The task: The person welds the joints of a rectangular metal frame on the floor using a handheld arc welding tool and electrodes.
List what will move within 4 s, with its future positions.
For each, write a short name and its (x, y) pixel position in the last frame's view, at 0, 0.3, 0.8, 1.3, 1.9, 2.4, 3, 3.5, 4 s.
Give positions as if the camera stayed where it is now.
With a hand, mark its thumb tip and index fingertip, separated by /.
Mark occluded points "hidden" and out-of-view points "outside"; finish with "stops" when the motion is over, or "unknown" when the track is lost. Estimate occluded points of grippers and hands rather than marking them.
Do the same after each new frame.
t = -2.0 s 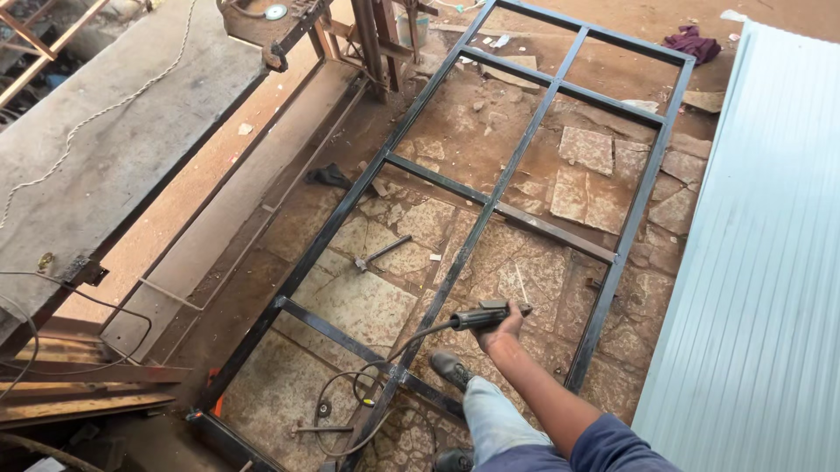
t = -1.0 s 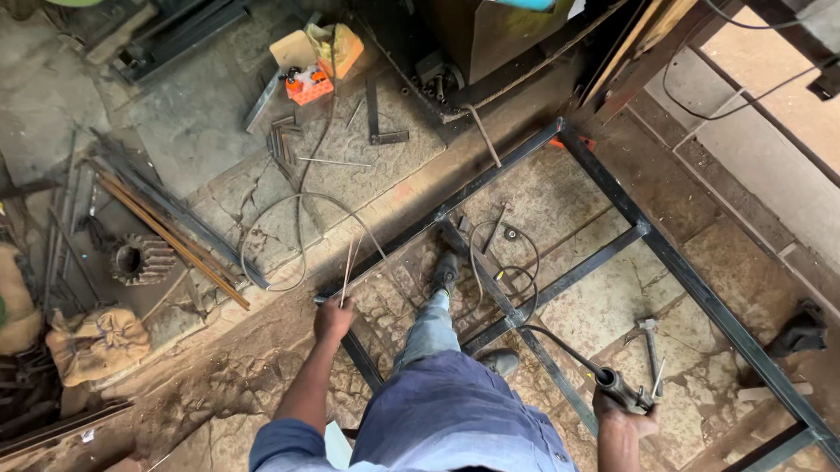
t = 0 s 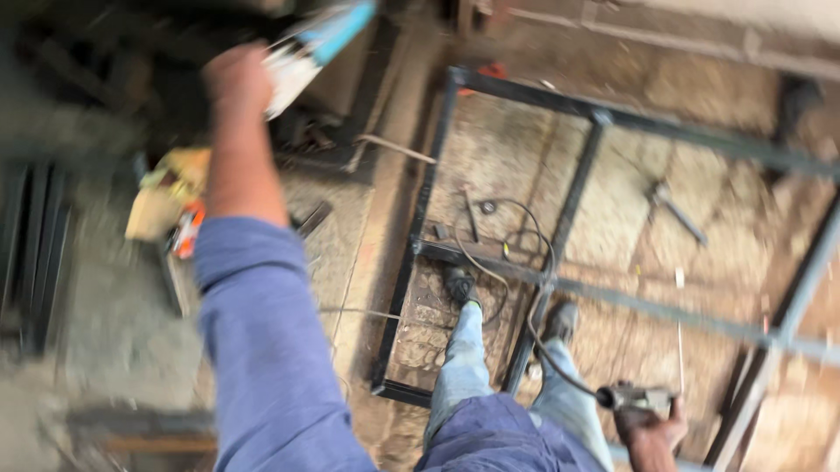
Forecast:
black welding electrode holder with rod and cable: (639, 399) (639, 412) (635, 412) (629, 418) (722, 442) outside outside outside outside
bunch of white-grey welding electrodes: (289, 76) (278, 68) (268, 63) (277, 140) (643, 276) outside outside outside outside
pair of thin bare metal filler rods: (330, 142) (304, 35) (289, 37) (430, 135) (619, 267) outside outside outside outside
left hand: (258, 58)/(260, 54) (256, 77)/(250, 67) (237, 88)/(224, 64) (287, 193)/(275, 184) (620, 324)/(619, 323) (816, 355)/(795, 346) outside outside outside
right hand: (687, 391)/(654, 374) (689, 413)/(660, 391) (688, 414)/(643, 388) (685, 426)/(649, 403) (782, 462)/(753, 432) outside outside outside outside

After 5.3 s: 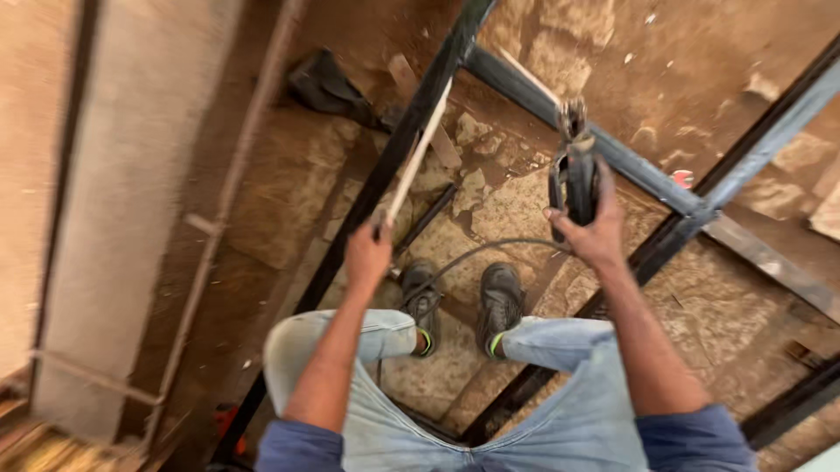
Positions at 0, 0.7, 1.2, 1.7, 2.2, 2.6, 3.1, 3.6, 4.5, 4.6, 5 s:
black welding electrode holder with rod and cable: (579, 173) (584, 191) (571, 178) (541, 179) (533, 181) (523, 178) (529, 191) stops
bunch of white-grey welding electrodes: (417, 157) (485, 221) (494, 222) (482, 236) stops
pair of thin bare metal filler rods: (402, 177) (477, 232) (474, 221) (435, 133) stops
left hand: (392, 220)/(382, 225) (469, 263)/(462, 258) (470, 246)/(466, 236) (418, 171)/(413, 163) (424, 177)/(420, 171) (427, 181)/(427, 175) (430, 174)/(423, 166) (434, 172)/(428, 163) (434, 181)/(434, 174) stops
right hand: (549, 214)/(597, 162) (560, 210)/(600, 169) (549, 199)/(582, 160) (523, 216)/(557, 165) (515, 219)/(550, 169) (509, 216)/(540, 166) (508, 220)/(538, 174) (507, 217)/(538, 172) (511, 222)/(540, 173) stops

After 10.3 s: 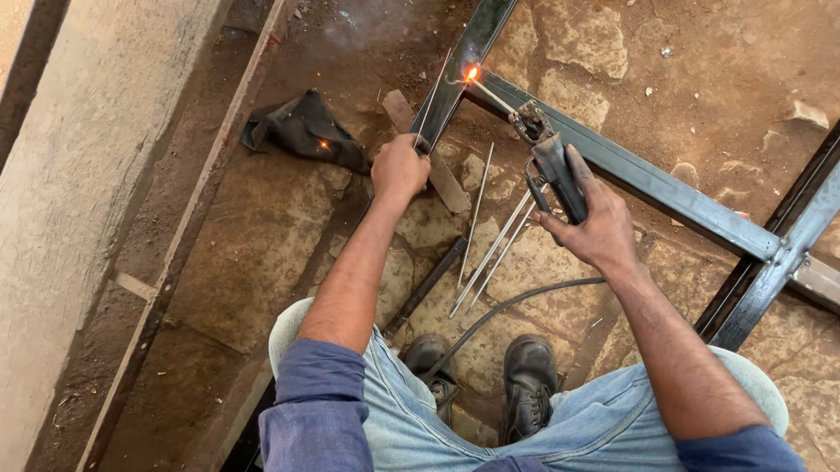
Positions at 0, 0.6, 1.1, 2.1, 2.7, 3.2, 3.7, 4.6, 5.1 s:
pair of thin bare metal filler rods: (434, 97) (434, 97) (433, 98) (434, 88) (436, 88) (433, 84) (431, 80) (435, 95) (434, 91)
left hand: (426, 158)/(425, 150) (423, 158)/(425, 145) (425, 159)/(422, 147) (423, 147)/(424, 136) (423, 151)/(426, 141) (420, 145)/(424, 136) (418, 145)/(418, 132) (424, 152)/(425, 140) (423, 153)/(425, 144)

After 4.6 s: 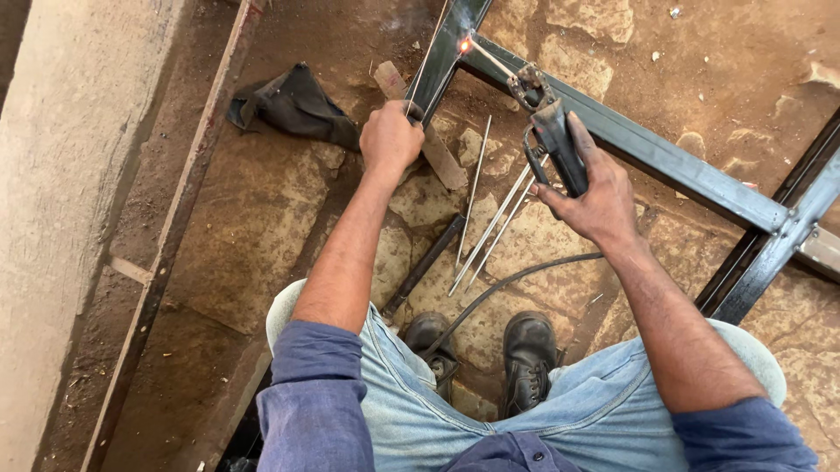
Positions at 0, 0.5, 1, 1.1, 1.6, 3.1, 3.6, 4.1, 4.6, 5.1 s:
pair of thin bare metal filler rods: (428, 63) (428, 59) (422, 79) (422, 77) (421, 56) (423, 52) (420, 66) (427, 57) (429, 56) (420, 79)

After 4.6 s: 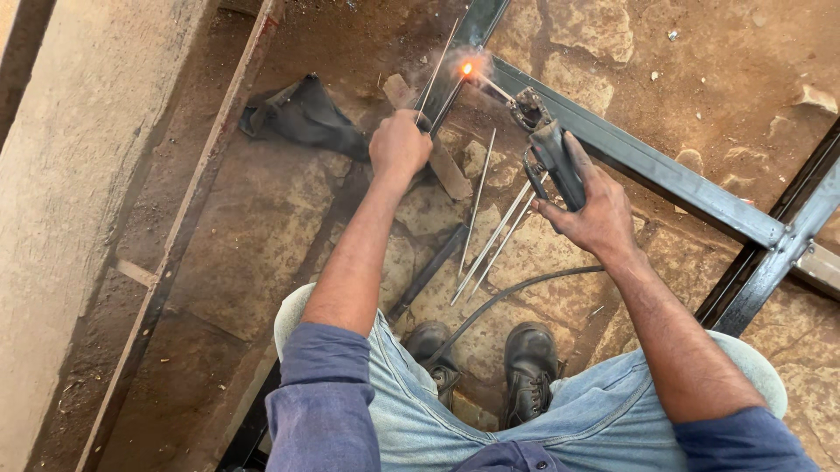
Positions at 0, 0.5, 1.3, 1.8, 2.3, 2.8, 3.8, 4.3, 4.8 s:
black welding electrode holder with rod and cable: (551, 153) (550, 152) (802, 337) outside (837, 393) (809, 372) (791, 354) (796, 356) (787, 358)
pair of thin bare metal filler rods: (438, 71) (429, 93) (481, 46) (607, 116) (716, 177) (723, 173) (702, 157) (718, 163) (710, 162)
left hand: (423, 135)/(425, 124) (421, 131)/(426, 121) (486, 77)/(491, 58) (713, 197)/(717, 182) (669, 202)/(676, 190) (661, 203)/(678, 192) (645, 193)/(664, 177) (662, 197)/(672, 185) (659, 195)/(672, 183)
right hand: (534, 209)/(570, 131) (533, 208)/(569, 128) (782, 251)/outside outside (771, 401)/outside (747, 381)/outside (730, 373)/(827, 363) (738, 376)/(834, 364) (728, 375)/(824, 367)

